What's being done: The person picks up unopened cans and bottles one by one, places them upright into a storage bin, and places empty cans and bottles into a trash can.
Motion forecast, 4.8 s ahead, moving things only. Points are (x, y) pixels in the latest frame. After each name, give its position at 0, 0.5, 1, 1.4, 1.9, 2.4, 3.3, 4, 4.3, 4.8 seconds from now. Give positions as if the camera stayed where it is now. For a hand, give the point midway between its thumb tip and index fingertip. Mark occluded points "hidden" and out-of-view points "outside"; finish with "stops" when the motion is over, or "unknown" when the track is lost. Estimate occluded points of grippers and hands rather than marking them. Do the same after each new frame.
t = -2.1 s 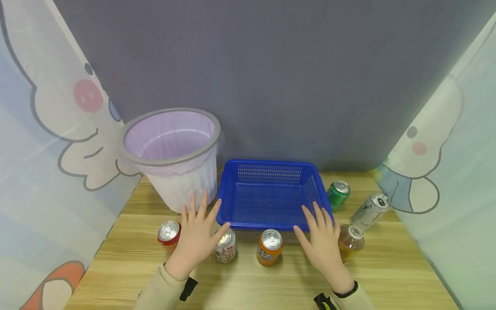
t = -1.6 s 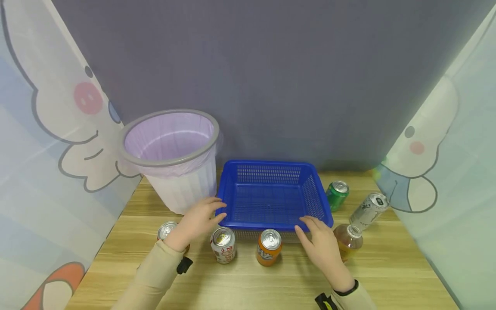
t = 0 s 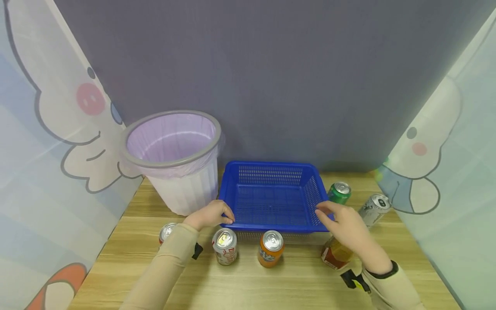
tall silver can: (373, 211) (373, 211) (373, 211) (373, 211) (366, 212) (366, 212) (371, 207) (362, 184) (348, 180) (325, 177)
right hand: (319, 213) (353, 193) (367, 190) (373, 190) (375, 200) (378, 204) (383, 199) (371, 174) (356, 169) (331, 167)

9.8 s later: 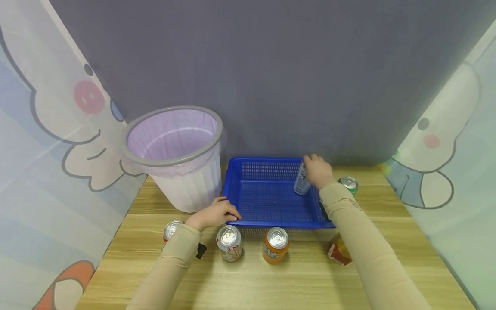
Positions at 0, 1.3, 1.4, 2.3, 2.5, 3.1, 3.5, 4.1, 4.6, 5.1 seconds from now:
right hand: (310, 166) (322, 178) (326, 178) (346, 177) (351, 182) (353, 187) (352, 190) (351, 187) stops

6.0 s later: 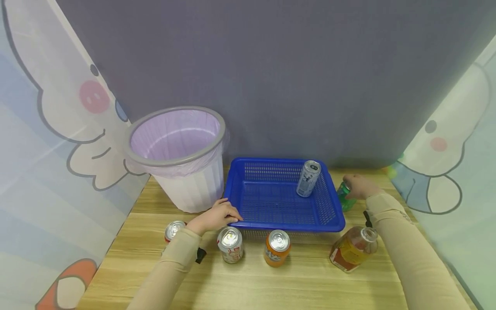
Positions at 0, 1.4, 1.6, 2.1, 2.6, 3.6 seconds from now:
green soda can: (346, 196) (346, 198) (347, 199) (350, 192) (355, 182) (331, 181)
right hand: (349, 191) (349, 195) (350, 194) (354, 185) (361, 175) (334, 177)

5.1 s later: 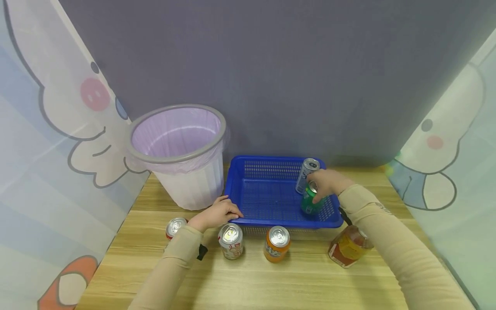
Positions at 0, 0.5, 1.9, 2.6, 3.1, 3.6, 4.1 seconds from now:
right hand: (313, 195) (311, 198) (307, 197) (305, 195) (298, 202) (291, 217) (286, 220)

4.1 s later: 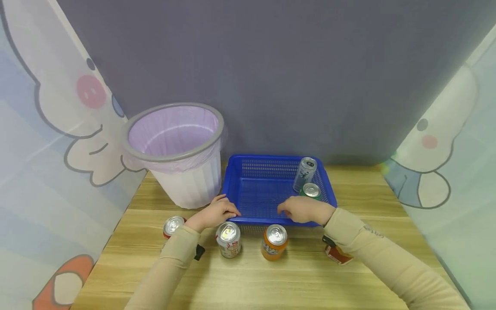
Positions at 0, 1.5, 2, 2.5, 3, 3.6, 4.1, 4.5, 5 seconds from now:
right hand: (284, 218) (269, 248) (272, 250) (270, 249) (271, 249) (271, 250) (272, 251) (273, 249) (275, 246)

